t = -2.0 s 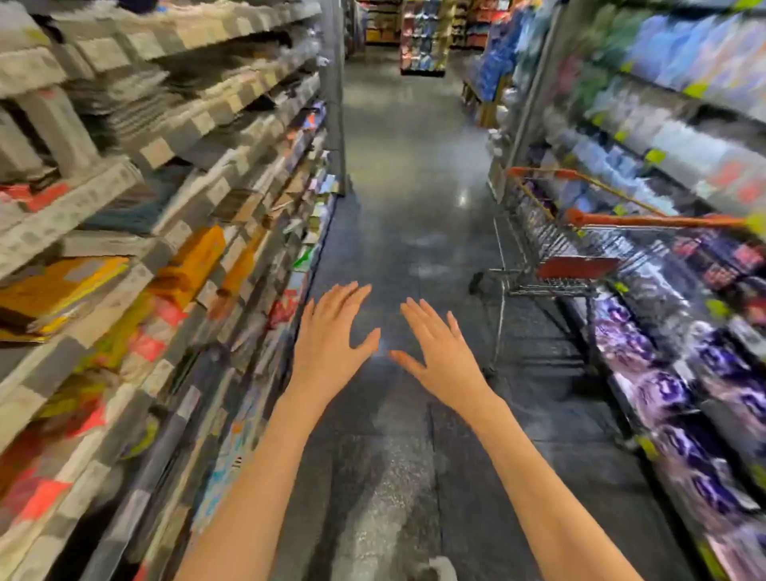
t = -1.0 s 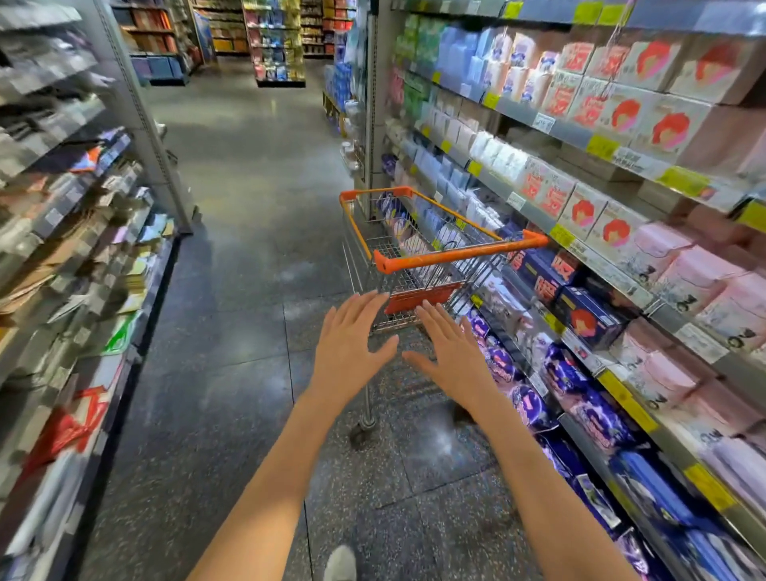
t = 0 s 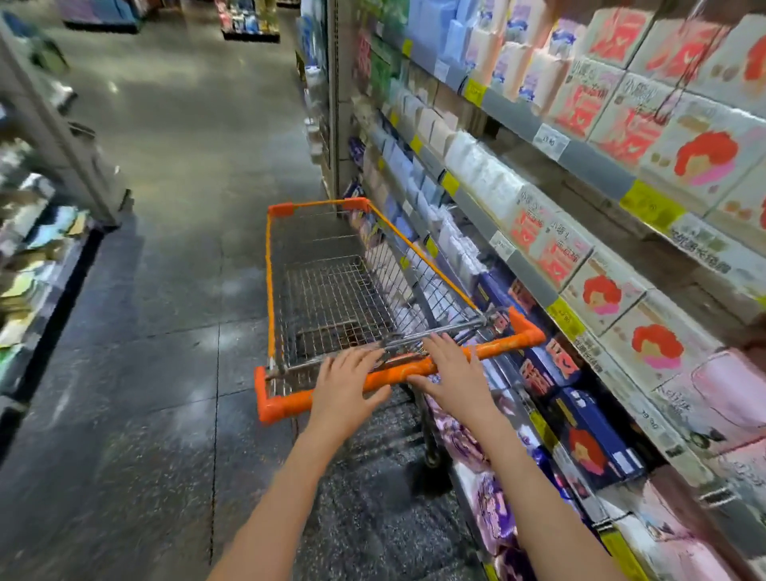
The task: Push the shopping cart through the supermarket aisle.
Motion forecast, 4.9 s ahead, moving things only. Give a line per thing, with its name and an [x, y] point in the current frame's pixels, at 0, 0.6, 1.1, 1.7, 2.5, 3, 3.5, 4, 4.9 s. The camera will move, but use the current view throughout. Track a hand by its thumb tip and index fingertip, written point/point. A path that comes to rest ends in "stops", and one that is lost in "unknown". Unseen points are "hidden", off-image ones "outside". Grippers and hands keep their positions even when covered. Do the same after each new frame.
orange-trimmed wire shopping cart: [353, 305] [346, 300] [327, 312] [255, 348] [34, 469] outside outside hidden hidden
left hand: [392, 381]/[382, 344] [378, 370]/[369, 353] [344, 401]/[335, 383] [211, 503]/[213, 469] outside outside unknown
right hand: [407, 373]/[424, 334] [410, 363]/[416, 359] [383, 389]/[392, 389] [256, 485]/[293, 474] outside outside unknown

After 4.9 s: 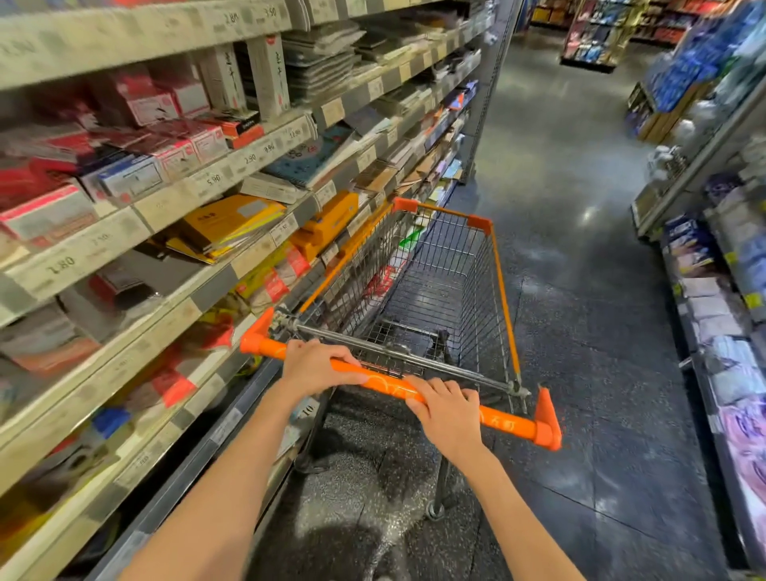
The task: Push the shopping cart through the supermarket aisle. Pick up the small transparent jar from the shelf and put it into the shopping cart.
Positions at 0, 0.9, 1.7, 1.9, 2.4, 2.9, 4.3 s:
orange-trimmed wire shopping cart: [413, 305] [404, 269] [404, 269] [404, 269] hidden hidden hidden
left hand: [372, 375]/[357, 371] [334, 309]/[330, 275] [198, 155]/[156, 108] [134, 143]/[68, 72] outside unknown
right hand: [413, 397]/[404, 367] [357, 317]/[357, 291] [237, 190]/[214, 144] [190, 176]/[155, 124] outside outside outside

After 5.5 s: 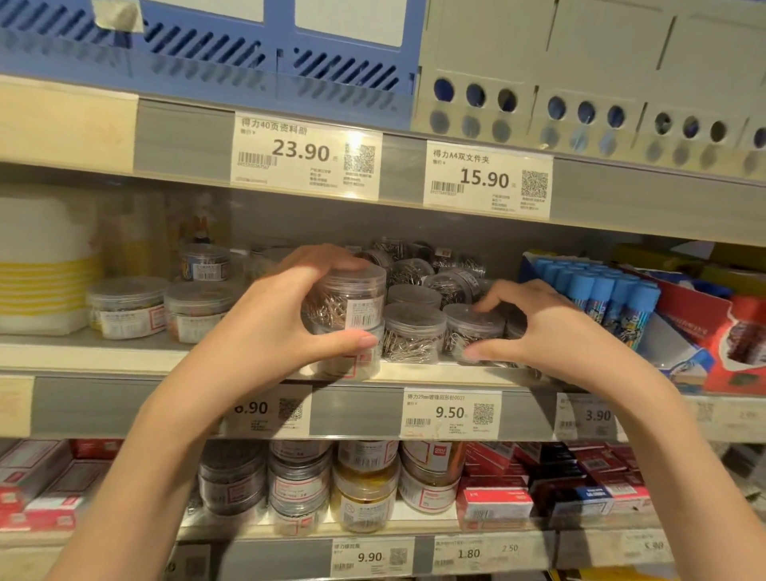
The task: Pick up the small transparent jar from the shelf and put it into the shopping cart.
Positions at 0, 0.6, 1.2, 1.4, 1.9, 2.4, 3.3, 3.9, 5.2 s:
small transparent jar of paper clips: [348, 297] [343, 289] [348, 294] [354, 295] [355, 298] [344, 304] outside outside outside
small transparent jar with red-white label: [351, 356] [351, 356] [337, 344] [338, 342] [334, 344] [350, 339] outside outside outside
small transparent jar of paper clips: [413, 334] [413, 334] [405, 343] [411, 341] [406, 340] [413, 331] outside outside outside
small transparent jar of paper clips: [473, 333] [449, 280] [406, 295] [399, 296] [398, 294] [431, 318] outside outside outside
left hand: [387, 342]/[382, 265] [372, 334]/[358, 274] [368, 338]/[354, 304] [378, 345]/[336, 317] [366, 349]/[333, 324] [372, 339]/[372, 259] outside outside outside
right hand: [459, 352]/[467, 308] [439, 299]/[435, 245] [406, 336]/[398, 327] [389, 339]/[396, 327] [393, 346]/[398, 338] [403, 343]/[412, 277] outside outside outside

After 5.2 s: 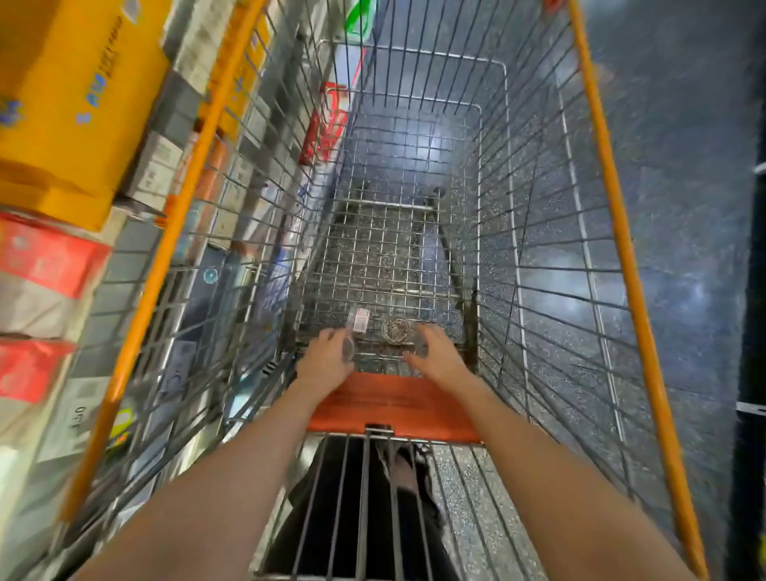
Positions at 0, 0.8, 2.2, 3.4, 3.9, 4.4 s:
small transparent jar of paper clips: [343, 347] [319, 429] hidden hidden hidden hidden
small transparent jar of paper clips: [420, 341] [448, 418] hidden hidden hidden hidden
left hand: [355, 364]/[348, 331] [336, 285]/[321, 197] unknown
right hand: [401, 357]/[414, 324] [364, 298]/[377, 206] unknown

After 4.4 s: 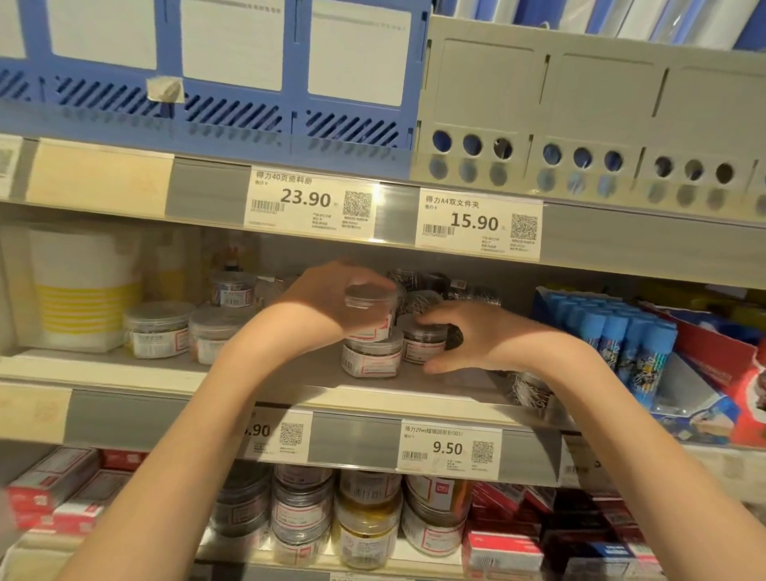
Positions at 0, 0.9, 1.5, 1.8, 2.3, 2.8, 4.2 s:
small transparent jar with red-white label: [372, 355] [372, 355] [372, 355] [372, 355] [364, 358] [358, 359] hidden
small transparent jar with red-white label: [424, 341] [424, 341] [424, 341] [424, 341] [440, 362] [433, 362] hidden
small transparent jar with red-white label: [425, 305] [458, 318] [462, 306] [453, 320] [441, 321] [432, 319] hidden
left hand: [394, 307]/[407, 284] [398, 352]/[392, 279] [396, 352]/[386, 285] [395, 353]/[391, 272] [386, 363]/[402, 296] [382, 379]/[404, 317] outside
right hand: [417, 365]/[408, 312] [463, 321]/[457, 291] [456, 327]/[440, 278] [448, 346]/[430, 299] [439, 376]/[418, 329] [429, 379]/[409, 329] unknown

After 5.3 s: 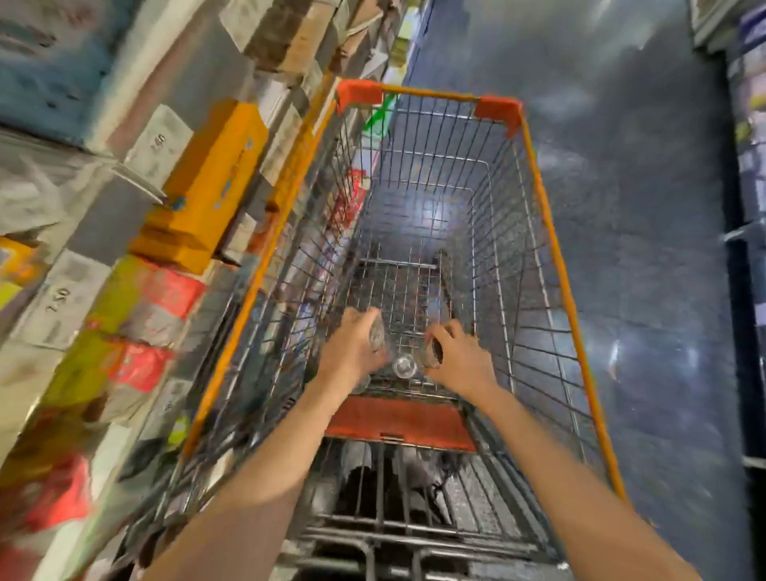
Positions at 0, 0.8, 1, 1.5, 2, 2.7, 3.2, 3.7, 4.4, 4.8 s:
small transparent jar with red-white label: [376, 333] [379, 380] [375, 380] hidden hidden hidden hidden hidden hidden hidden
small transparent jar with red-white label: [381, 356] [354, 376] [354, 375] hidden hidden hidden hidden hidden hidden hidden
small transparent jar with red-white label: [433, 349] [435, 387] [436, 385] [444, 397] [459, 420] hidden hidden hidden hidden hidden
left hand: [392, 348]/[380, 316] [393, 394]/[382, 363] [385, 391]/[379, 366] [396, 364]/[396, 334] [399, 326]/[396, 274] [313, 478]/[260, 365] unknown
right hand: [429, 364]/[429, 335] [434, 398]/[439, 370] [433, 394]/[439, 364] [433, 366]/[439, 338] [415, 336]/[419, 289] [323, 472]/[285, 359] unknown

